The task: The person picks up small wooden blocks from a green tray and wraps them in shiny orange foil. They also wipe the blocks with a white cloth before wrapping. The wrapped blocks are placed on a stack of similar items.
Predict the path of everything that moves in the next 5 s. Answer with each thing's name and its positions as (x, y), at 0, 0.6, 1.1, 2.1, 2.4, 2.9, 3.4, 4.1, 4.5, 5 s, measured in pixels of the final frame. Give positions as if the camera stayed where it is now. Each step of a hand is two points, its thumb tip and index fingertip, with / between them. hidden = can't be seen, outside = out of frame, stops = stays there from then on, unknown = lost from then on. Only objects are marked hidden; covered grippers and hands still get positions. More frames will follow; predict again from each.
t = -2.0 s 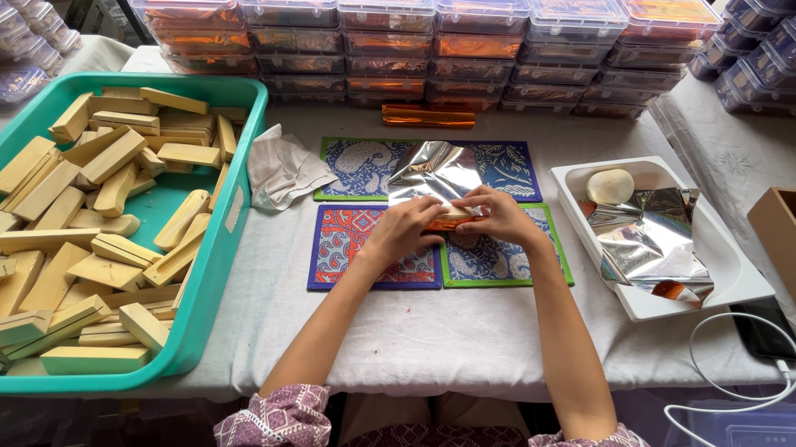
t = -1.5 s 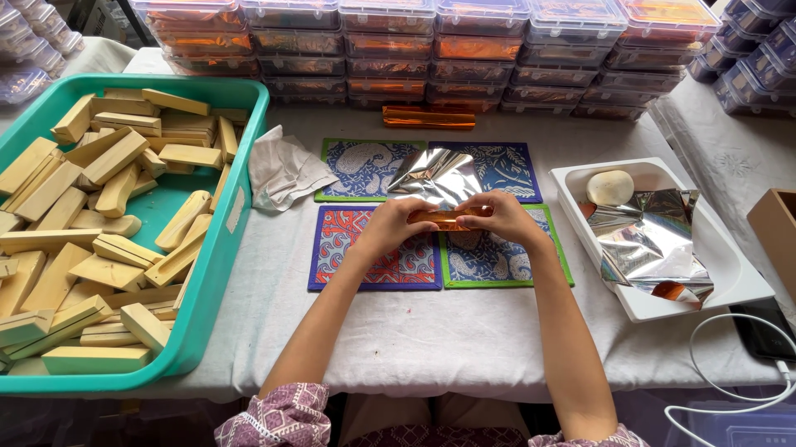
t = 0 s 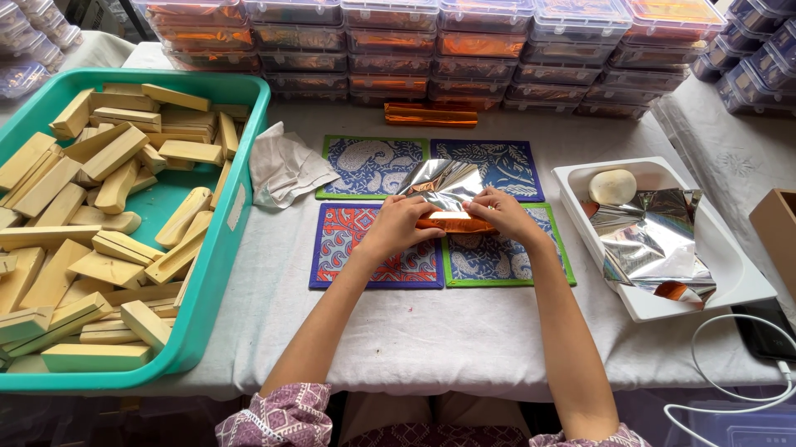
left hand: (444, 237)/(436, 212) (445, 234)/(437, 210) (443, 231)/(440, 201) (435, 231)/(438, 200) (436, 230)/(440, 199) (434, 230)/(435, 199) (440, 226)/(433, 201) (430, 224)/(428, 193) (431, 220)/(419, 201) (429, 213)/(414, 196)
right hand: (464, 205)/(468, 215) (455, 231)/(453, 209) (453, 230)/(454, 210) (451, 218)/(456, 205) (451, 217)/(455, 204) (450, 216)/(455, 205) (451, 225)/(457, 205) (453, 227)/(459, 205) (453, 217)/(462, 202) (452, 211)/(466, 198)

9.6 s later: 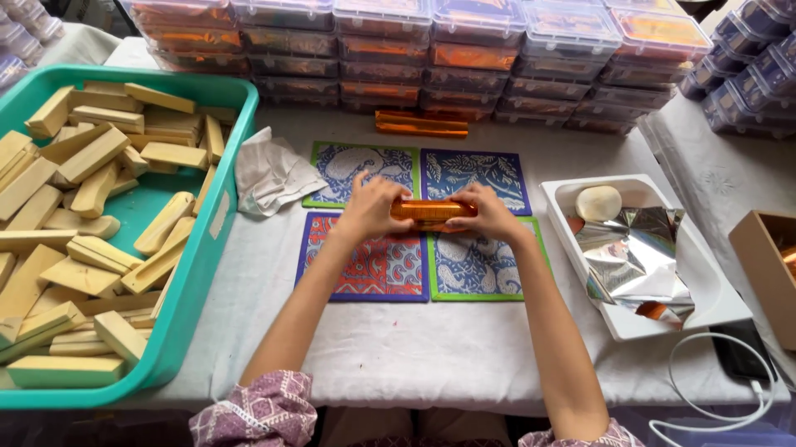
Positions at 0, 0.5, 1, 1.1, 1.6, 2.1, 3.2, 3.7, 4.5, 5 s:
orange and silver foil wrapper: (432, 212) (429, 204) (441, 203) (441, 206) (442, 205) (440, 201) (426, 159) (426, 144) stops
left hand: (411, 224)/(406, 196) (408, 210)/(403, 188) (412, 208)/(417, 190) (417, 210)/(423, 189) (420, 208)/(427, 194) (419, 203)/(427, 188) (412, 173)/(411, 149) (409, 159)/(410, 138) (411, 158)/(406, 136) (409, 158)/(402, 136)
right hand: (448, 226)/(447, 199) (447, 209)/(460, 177) (455, 209)/(464, 197) (460, 205)/(465, 200) (457, 197)/(459, 189) (452, 214)/(456, 198) (440, 176)/(443, 154) (442, 157)/(444, 139) (436, 150)/(437, 129) (482, 132)/(468, 139)

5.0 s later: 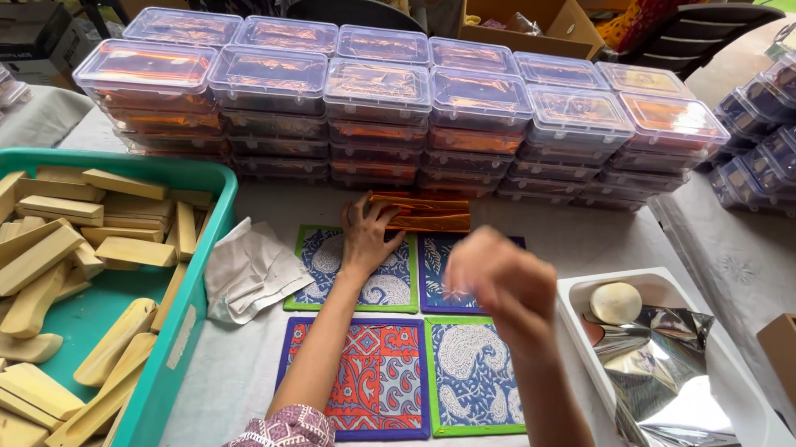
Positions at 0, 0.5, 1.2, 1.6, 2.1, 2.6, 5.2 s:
orange and silver foil wrapper: (423, 223) (424, 223) (411, 220) (412, 222) (424, 259) (414, 271) (414, 271)
left hand: (403, 233)/(395, 211) (403, 233)/(395, 211) (404, 233)/(396, 208) (403, 231)/(396, 203) (388, 241)/(385, 217) (311, 295)/(301, 274) (434, 318)/(432, 290)
right hand: (488, 289)/(471, 289) (607, 416)/outside (422, 232)/(432, 200) (422, 228)/(424, 206) (442, 246)/(453, 227) (419, 293)/(422, 265) unknown

